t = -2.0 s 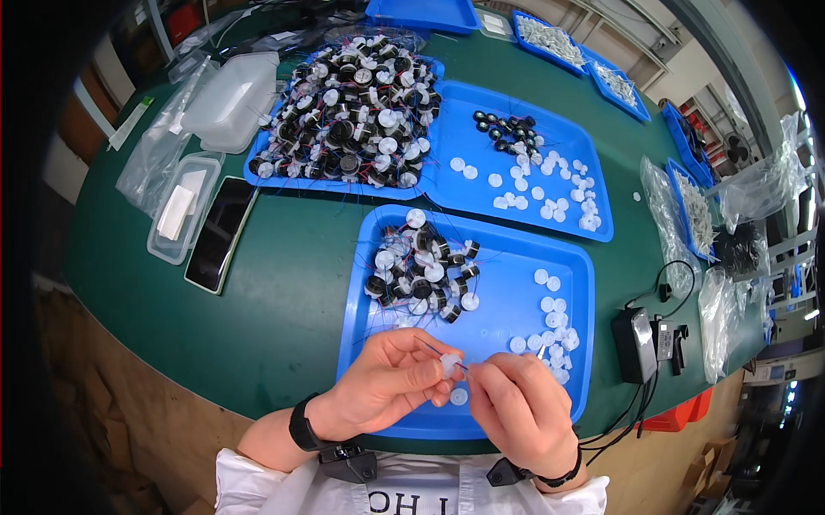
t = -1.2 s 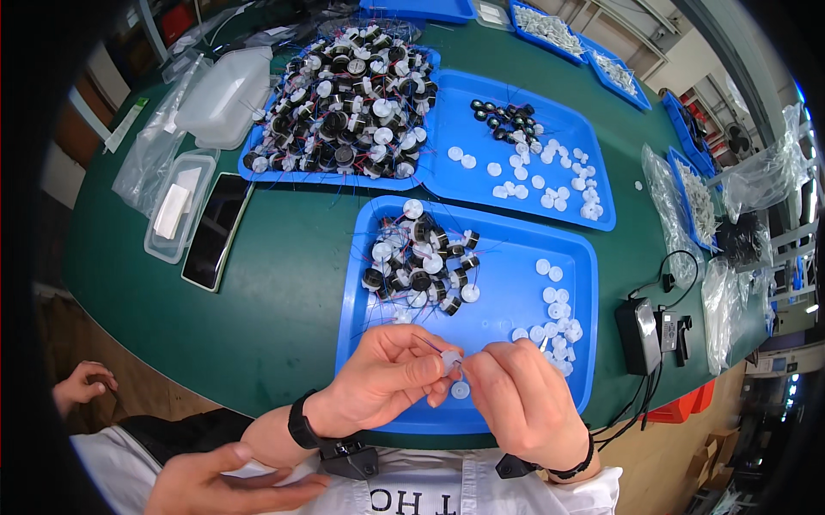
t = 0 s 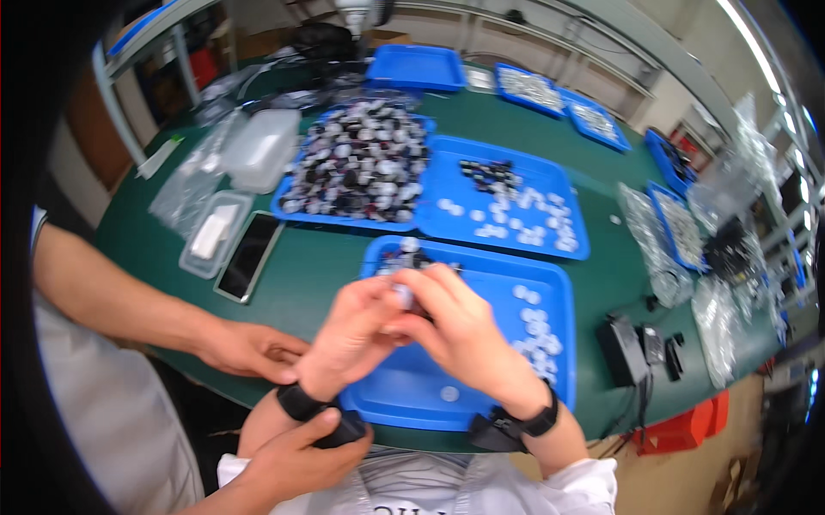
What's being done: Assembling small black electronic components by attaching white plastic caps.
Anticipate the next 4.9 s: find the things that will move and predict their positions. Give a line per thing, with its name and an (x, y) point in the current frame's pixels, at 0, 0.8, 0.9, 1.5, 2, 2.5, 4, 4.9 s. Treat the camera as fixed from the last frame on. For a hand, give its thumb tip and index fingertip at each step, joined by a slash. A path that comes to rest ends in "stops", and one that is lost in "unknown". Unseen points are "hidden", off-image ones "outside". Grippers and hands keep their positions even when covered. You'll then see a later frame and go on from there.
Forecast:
white plastic cap: (402, 297) (410, 193) hidden hidden hidden hidden (481, 246) (521, 217)
black round component with thin wires: (418, 306) hidden hidden hidden hidden hidden hidden (524, 240)
left hand: (394, 286)/(416, 294) (420, 333)/(429, 314) (414, 326)/(420, 307) (310, 417)/(331, 392) (320, 423)/(325, 407) (345, 353)/(366, 340) (369, 264)/(364, 262) (485, 439)/(470, 345)
right hand: (399, 320)/(399, 279) (413, 217)/(419, 219) (402, 233)/(406, 235) (306, 292)/(310, 300) (283, 308)/(291, 308) (362, 283)/(360, 282) (486, 257)/(493, 261) (498, 202)/(499, 209)

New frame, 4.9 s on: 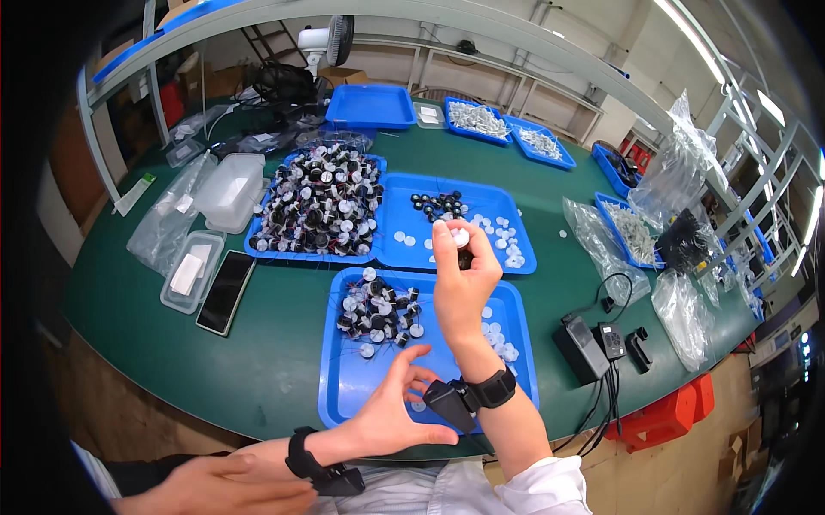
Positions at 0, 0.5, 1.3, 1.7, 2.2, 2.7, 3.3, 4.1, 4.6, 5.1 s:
white plastic cap: (460, 237) (471, 249) (490, 250) (485, 275) (441, 334) (435, 346) (429, 350) (440, 344) (433, 344) (409, 360)
black round component with thin wires: (464, 256) (474, 271) hidden hidden (452, 344) (448, 353) (444, 357) (430, 353) (432, 360) (422, 370)
left hand: (454, 435)/(430, 355) (465, 405)/(438, 353) (436, 371)/(421, 324) (343, 281)/(343, 277) (366, 299)/(361, 291) (390, 344)/(392, 319) (404, 378)/(398, 334) (434, 377)/(426, 342) (428, 381)/(425, 356) (412, 379)/(417, 345)
right hand: (439, 226)/(441, 232) (448, 237)/(451, 237) (466, 243)/(463, 247) (459, 271)/(457, 273) (418, 338)/(420, 333) (416, 355)/(413, 346) (415, 357)/(405, 342) (458, 338)/(405, 356) (436, 341)/(406, 350) (424, 343)/(402, 379)

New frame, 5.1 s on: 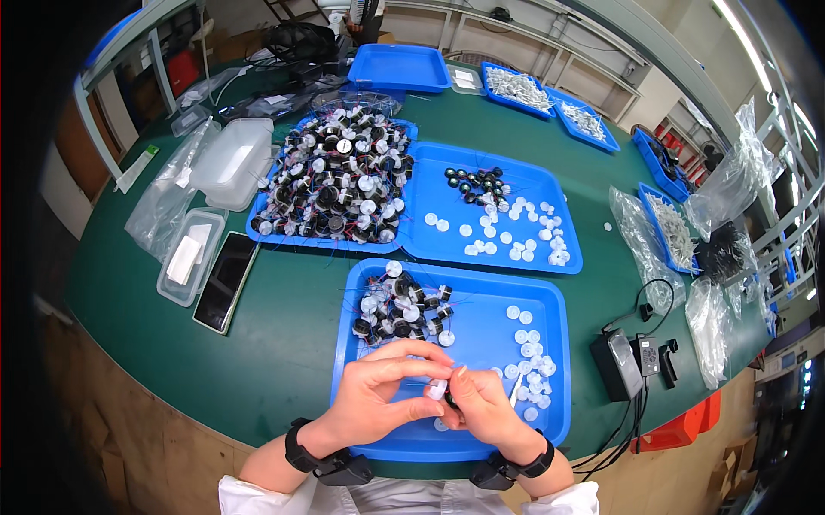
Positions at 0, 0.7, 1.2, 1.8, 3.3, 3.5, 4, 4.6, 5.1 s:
white plastic cap: (437, 389) (387, 364) hidden hidden hidden (386, 359) (405, 368) (420, 383) (424, 391)
black round component with thin wires: (451, 399) (457, 400) (447, 397) (455, 391) (452, 410) (488, 411) (496, 428) hidden hidden
left hand: (439, 415)/(449, 376) (402, 371)/(409, 350) (424, 397)/(424, 386) (424, 402)/(425, 384) (415, 394)/(414, 391) (385, 346)/(399, 342) (392, 356)/(430, 351) (406, 387)/(430, 365) (413, 393)/(432, 374)
right hand: (457, 369)/(426, 405) (458, 378)/(443, 398) (438, 397)/(430, 397) (437, 399)/(441, 390) (430, 405)/(443, 398) (447, 399)/(461, 401) (451, 415)/(459, 413) (460, 411)/(462, 403) (457, 411)/(459, 403)

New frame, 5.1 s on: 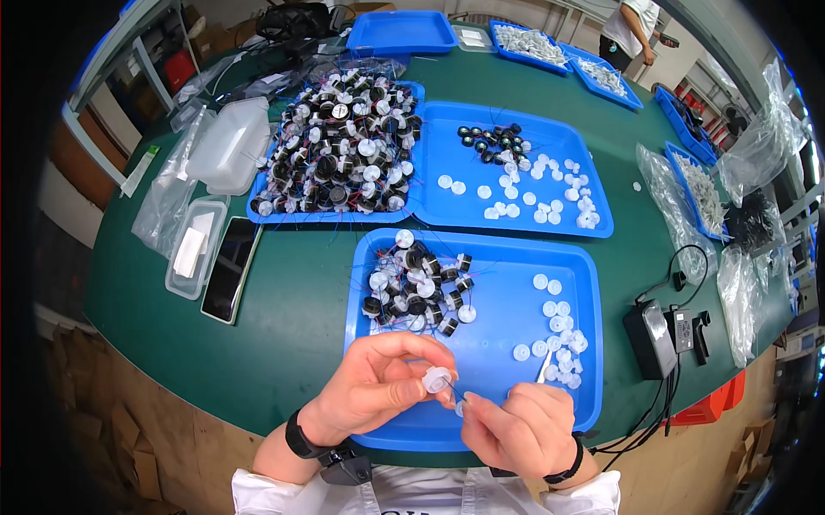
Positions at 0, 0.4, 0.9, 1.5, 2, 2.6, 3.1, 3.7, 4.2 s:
white plastic cap: (437, 380) (440, 384) (440, 385) (440, 385) (446, 385) (445, 388) (442, 396) (441, 394) (445, 388)
left hand: (424, 384)/(447, 360) (421, 390)/(447, 367) (417, 387)/(453, 367) (422, 392)/(449, 370) (425, 383)/(450, 370) (428, 391)/(449, 375) (421, 404)/(445, 382) (419, 394)/(451, 377) (427, 391)/(456, 372)

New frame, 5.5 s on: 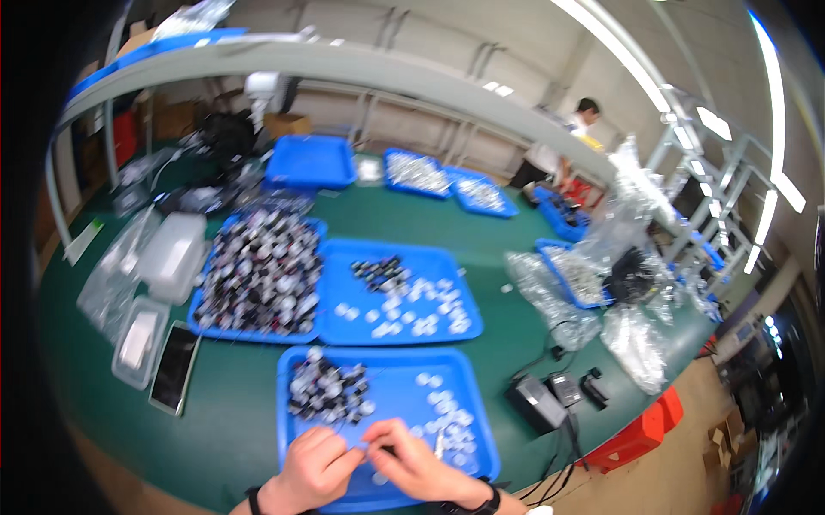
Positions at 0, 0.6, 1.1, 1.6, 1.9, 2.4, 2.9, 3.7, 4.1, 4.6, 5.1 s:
white plastic cap: hidden hidden hidden (324, 421) (331, 420) (337, 435) (338, 436) (338, 437) stops
left hand: (358, 458)/(358, 451) (367, 490)/(367, 490) outside (319, 413)/(334, 413) (318, 422)/(336, 407) (315, 436)/(343, 426) (324, 436)/(337, 422) (325, 439)/(338, 424) (322, 440)/(338, 425) (325, 442)/(341, 425) (324, 443)/(346, 428)
right hand: (368, 452)/(369, 436) (386, 497)/(380, 485) outside (381, 445)/(388, 442) (367, 439)/(371, 436) (370, 452)/(369, 448) (375, 450)/(377, 447) (377, 451)/(373, 446) unknown

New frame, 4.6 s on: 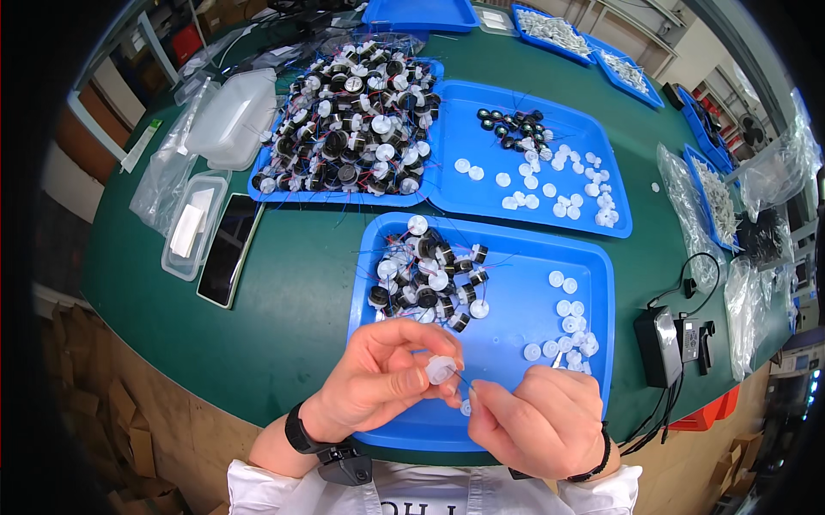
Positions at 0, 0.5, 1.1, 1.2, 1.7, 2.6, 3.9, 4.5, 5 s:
black round component with thin wires: hidden hidden hidden hidden hidden (504, 390) (479, 399) (483, 389) hidden
left hand: (417, 374)/(448, 346) (415, 373)/(453, 346) (427, 375)/(460, 352) (428, 374)/(460, 351) (425, 374)/(457, 352) (419, 363)/(446, 338) (426, 374)/(449, 349) (432, 387)/(447, 353) (462, 386)/(458, 366)
right hand: (492, 391)/(488, 386) (483, 390)/(485, 384) (485, 389)/(488, 387) (485, 389)/(488, 387) (484, 393)/(488, 389) (475, 381)/(480, 362) (466, 375)/(469, 372) (464, 384)/(466, 371) (467, 377)/(478, 366)

